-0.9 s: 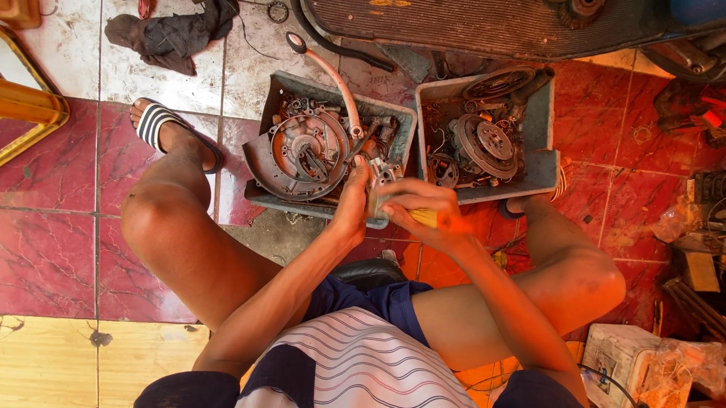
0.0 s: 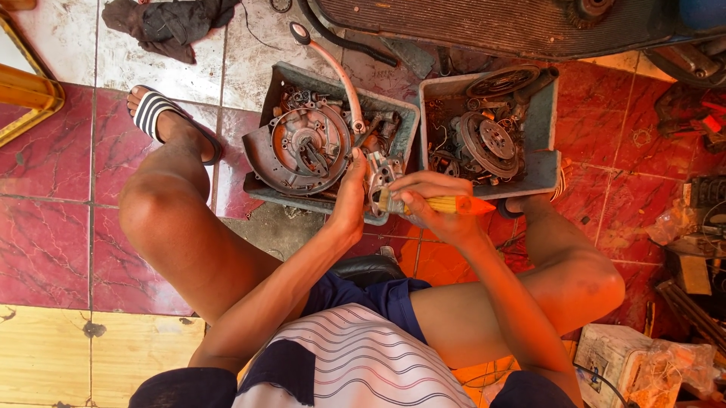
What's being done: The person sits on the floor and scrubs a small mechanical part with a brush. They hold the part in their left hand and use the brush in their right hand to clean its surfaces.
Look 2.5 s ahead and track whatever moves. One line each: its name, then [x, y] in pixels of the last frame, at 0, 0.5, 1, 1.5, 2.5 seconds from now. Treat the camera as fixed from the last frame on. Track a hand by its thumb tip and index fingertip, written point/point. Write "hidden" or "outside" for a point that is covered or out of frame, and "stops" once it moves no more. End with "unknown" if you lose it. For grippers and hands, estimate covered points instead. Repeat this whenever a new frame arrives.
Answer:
yellow brush with orange tip: [433, 204] [434, 202] [436, 196] [445, 200] [460, 195]
left hand: [355, 145]/[356, 157] [365, 145]/[361, 156] [375, 141]/[372, 152] [362, 139]/[369, 152] [370, 163]/[375, 165]
right hand: [402, 191]/[395, 201] [402, 188]/[397, 195] [400, 187]/[399, 188] [409, 188]/[405, 194] [426, 170]/[423, 183]

